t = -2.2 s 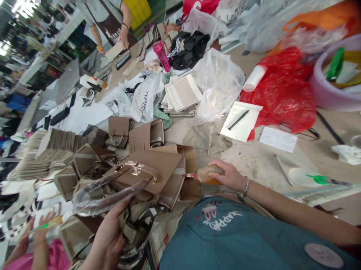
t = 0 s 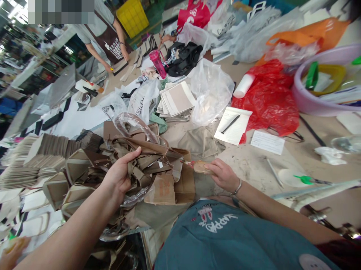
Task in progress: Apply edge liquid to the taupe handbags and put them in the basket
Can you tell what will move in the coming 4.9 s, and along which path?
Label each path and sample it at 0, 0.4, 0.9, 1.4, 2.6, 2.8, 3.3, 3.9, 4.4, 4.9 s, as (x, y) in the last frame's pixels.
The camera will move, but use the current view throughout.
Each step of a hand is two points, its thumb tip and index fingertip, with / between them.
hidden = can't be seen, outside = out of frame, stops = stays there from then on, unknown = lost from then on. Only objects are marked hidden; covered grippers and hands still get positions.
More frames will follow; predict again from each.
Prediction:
taupe handbag: (148, 159) (151, 155) (154, 151) (152, 149) (152, 146) stops
squeeze bottle of amber edge liquid: (202, 167) (202, 165) (202, 167) (201, 151) (202, 154) (201, 150) (200, 152) (201, 160) (200, 153) (202, 159)
left hand: (143, 153)/(150, 152) (144, 149)/(150, 148) (147, 142)/(153, 141) (147, 141)/(153, 140) (149, 137)/(157, 137) stops
right hand: (210, 173)/(204, 168) (209, 171)/(205, 165) (210, 171)/(205, 165) (215, 160)/(208, 153) (214, 161)/(206, 156) (214, 158)/(207, 155) (213, 161)/(205, 155) (212, 166)/(204, 162) (209, 160)/(202, 154) (208, 165)/(204, 159)

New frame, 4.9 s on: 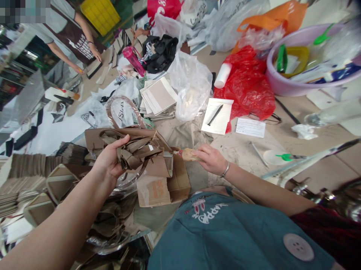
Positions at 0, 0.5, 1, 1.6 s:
squeeze bottle of amber edge liquid: (190, 154) (190, 155) (191, 158) (191, 163)
left hand: (131, 140)/(140, 139) (130, 140)/(138, 139) (130, 141)/(139, 141) (128, 146)/(135, 146)

